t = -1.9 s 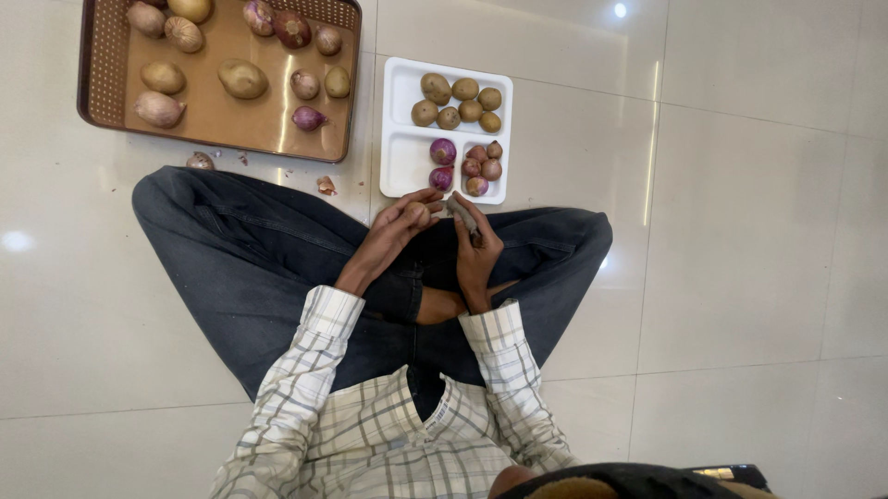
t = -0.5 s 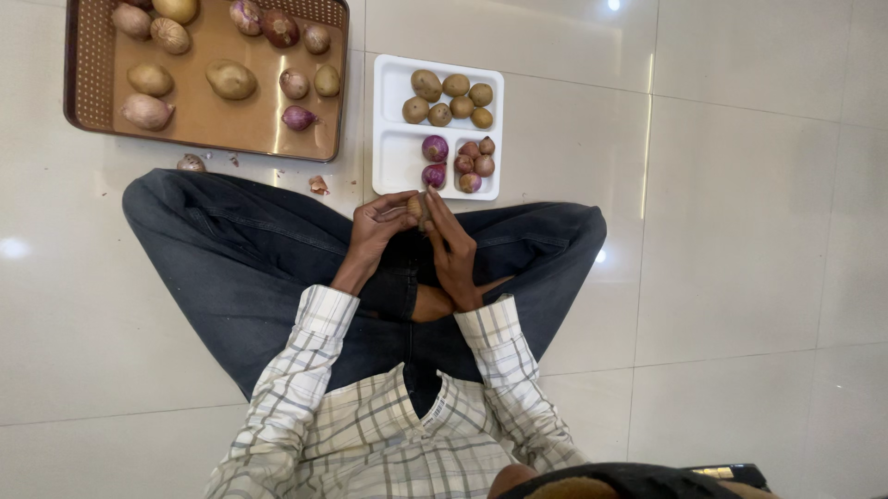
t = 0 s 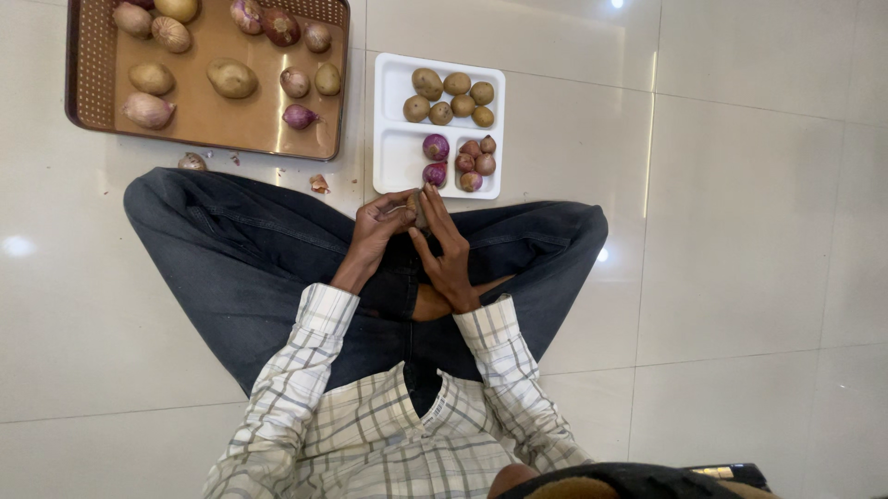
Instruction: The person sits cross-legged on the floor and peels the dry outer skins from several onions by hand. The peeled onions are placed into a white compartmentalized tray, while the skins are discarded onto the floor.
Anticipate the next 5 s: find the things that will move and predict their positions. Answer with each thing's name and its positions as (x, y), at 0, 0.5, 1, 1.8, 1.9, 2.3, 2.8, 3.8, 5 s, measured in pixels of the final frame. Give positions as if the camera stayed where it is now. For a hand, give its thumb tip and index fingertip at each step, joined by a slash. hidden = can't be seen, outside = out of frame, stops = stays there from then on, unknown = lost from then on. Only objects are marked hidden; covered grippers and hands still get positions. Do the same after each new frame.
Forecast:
right hand: (414, 227)/(423, 193) (424, 218)/(424, 192) (412, 235)/(417, 207) (423, 237)/(423, 212) (418, 239)/(414, 219) (432, 228)/(432, 204) (436, 223)/(426, 203) (414, 232)/(418, 208) (415, 235)/(413, 211)

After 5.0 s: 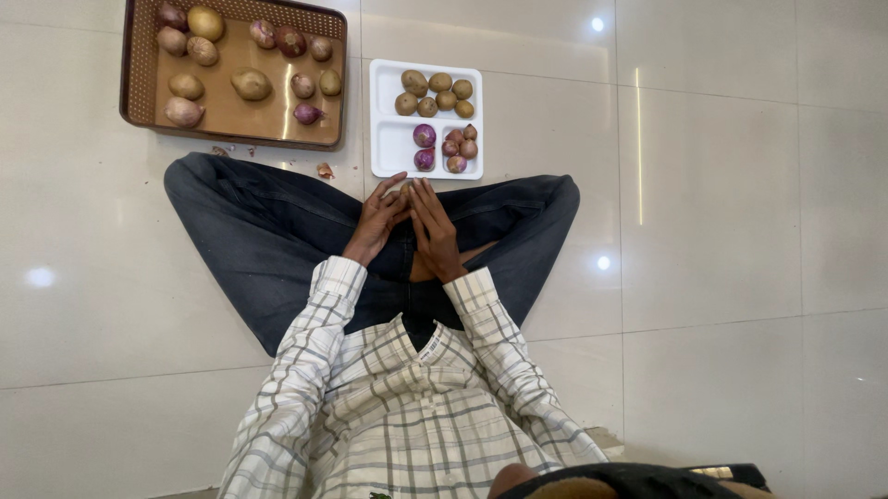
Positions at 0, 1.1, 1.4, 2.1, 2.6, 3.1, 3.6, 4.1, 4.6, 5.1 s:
right hand: (415, 211)/(411, 188) (424, 208)/(427, 189) (425, 212)/(420, 198) (428, 207)/(431, 195) (420, 209)/(425, 197) (422, 205)/(426, 194) (413, 212)/(416, 198) (419, 210)/(424, 194) (422, 205)/(433, 186) (420, 211)/(424, 193)

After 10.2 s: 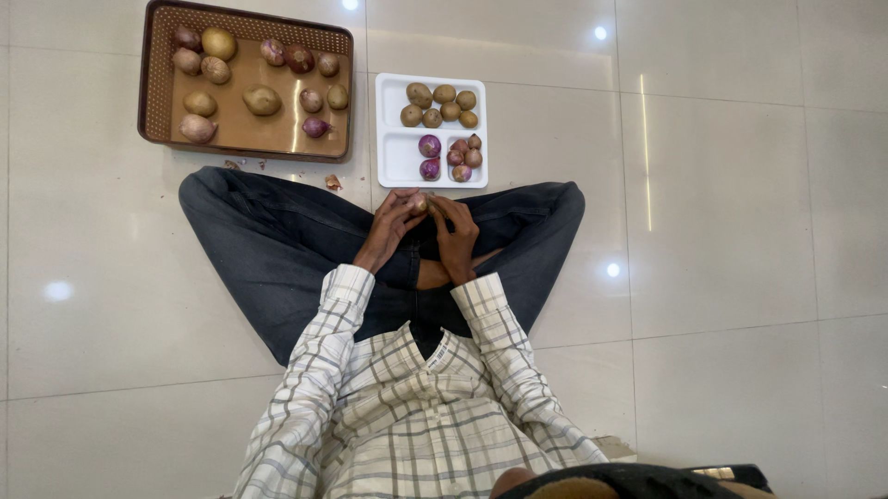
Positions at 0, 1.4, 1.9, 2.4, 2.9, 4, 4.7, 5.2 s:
right hand: (432, 208)/(433, 195) (430, 208)/(433, 195) (430, 206)/(435, 194) (429, 208)/(433, 195) (433, 205)/(436, 194) (428, 208)/(430, 199) (429, 206)/(430, 197) (417, 218)/(418, 207)

